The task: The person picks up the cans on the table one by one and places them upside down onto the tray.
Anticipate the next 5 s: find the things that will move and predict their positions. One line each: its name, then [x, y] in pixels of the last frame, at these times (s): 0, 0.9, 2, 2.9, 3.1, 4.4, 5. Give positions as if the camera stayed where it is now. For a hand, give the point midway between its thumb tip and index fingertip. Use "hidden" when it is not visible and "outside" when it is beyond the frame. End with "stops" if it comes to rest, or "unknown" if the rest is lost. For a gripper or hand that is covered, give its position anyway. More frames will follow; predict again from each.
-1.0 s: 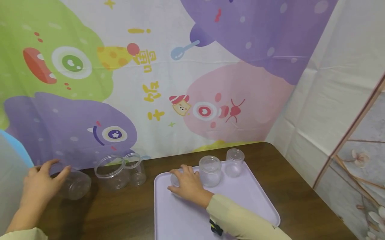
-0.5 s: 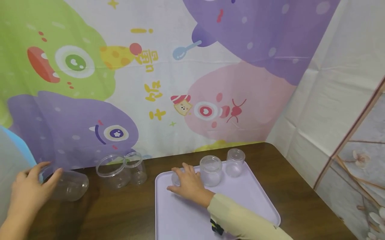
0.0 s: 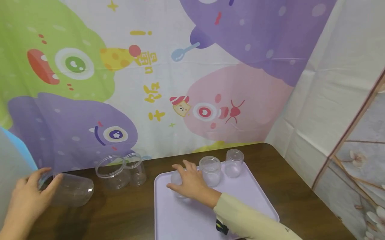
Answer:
tall clear plastic jar: [69, 189] [81, 195] [119, 199] [147, 193] [151, 192] [173, 189] [179, 187]
left hand: [59, 168] [66, 176] [104, 179] [130, 173] [134, 173] [154, 171] [159, 171]
right hand: [170, 172] [188, 166] [195, 166] [193, 168] [192, 168] [186, 170] [185, 170]

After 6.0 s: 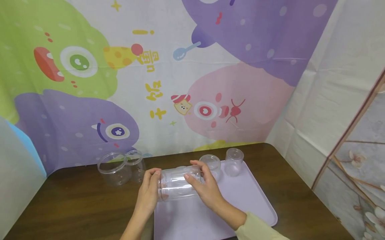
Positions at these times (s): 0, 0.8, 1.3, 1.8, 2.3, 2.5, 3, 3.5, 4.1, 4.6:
tall clear plastic jar: [180, 183] [182, 183] [188, 185] [199, 183] [208, 184] [211, 183] [217, 183] [223, 185] [230, 189] [235, 189]
left hand: [160, 168] [161, 169] [154, 171] [144, 175] [131, 175] [125, 174] [116, 172] [109, 171] [105, 170] [104, 168]
right hand: [186, 166] [187, 167] [192, 166] [203, 166] [209, 166] [212, 166] [216, 166] [219, 168] [222, 173] [224, 176]

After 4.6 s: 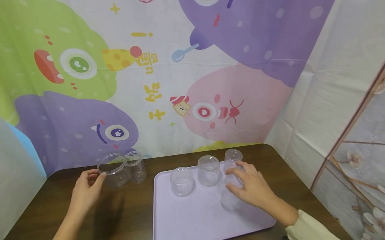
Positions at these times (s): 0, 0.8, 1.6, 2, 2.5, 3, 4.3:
tall clear plastic jar: [233, 190] [237, 190] [240, 191] [240, 190] [241, 189] [242, 187] [243, 185]
left hand: [103, 169] [104, 166] [115, 156] [118, 155] [121, 154] [122, 154] [125, 156]

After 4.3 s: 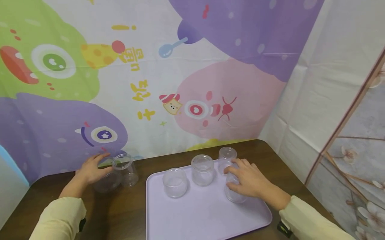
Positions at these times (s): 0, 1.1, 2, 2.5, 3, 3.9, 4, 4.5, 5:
wide clear plastic jar: [105, 175] [104, 176] [98, 178] [85, 181] [73, 191] [80, 195] [84, 195] [102, 193] [116, 190]
left hand: [115, 159] [113, 159] [107, 158] [89, 160] [67, 167] [67, 177] [70, 176] [87, 174] [99, 173]
right hand: [222, 176] [220, 173] [220, 172] [221, 168] [223, 162] [221, 156] [221, 156] [218, 157] [213, 157]

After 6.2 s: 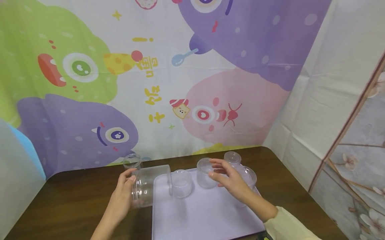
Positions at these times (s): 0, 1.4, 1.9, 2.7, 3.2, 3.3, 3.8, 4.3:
wide clear plastic jar: [151, 186] [174, 186] [178, 185] [181, 185] [182, 185] [182, 186] [183, 185] [186, 185]
left hand: [137, 168] [159, 170] [161, 169] [164, 169] stops
right hand: [206, 165] [194, 170] [192, 170] [192, 169] [191, 169] [192, 169] [193, 169] [195, 168]

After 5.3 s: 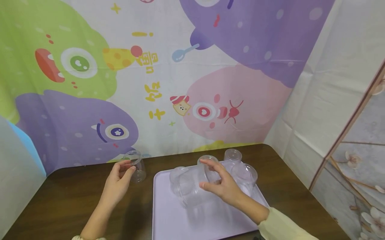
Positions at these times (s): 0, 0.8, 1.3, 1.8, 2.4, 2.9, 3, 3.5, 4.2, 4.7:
wide clear plastic jar: [197, 186] [204, 192] [207, 195] stops
left hand: [134, 161] [129, 158] [131, 156] [133, 153] [136, 152] [139, 151] [139, 151] [141, 151] stops
right hand: [199, 169] [197, 180] [199, 182] [198, 185] [198, 188] stops

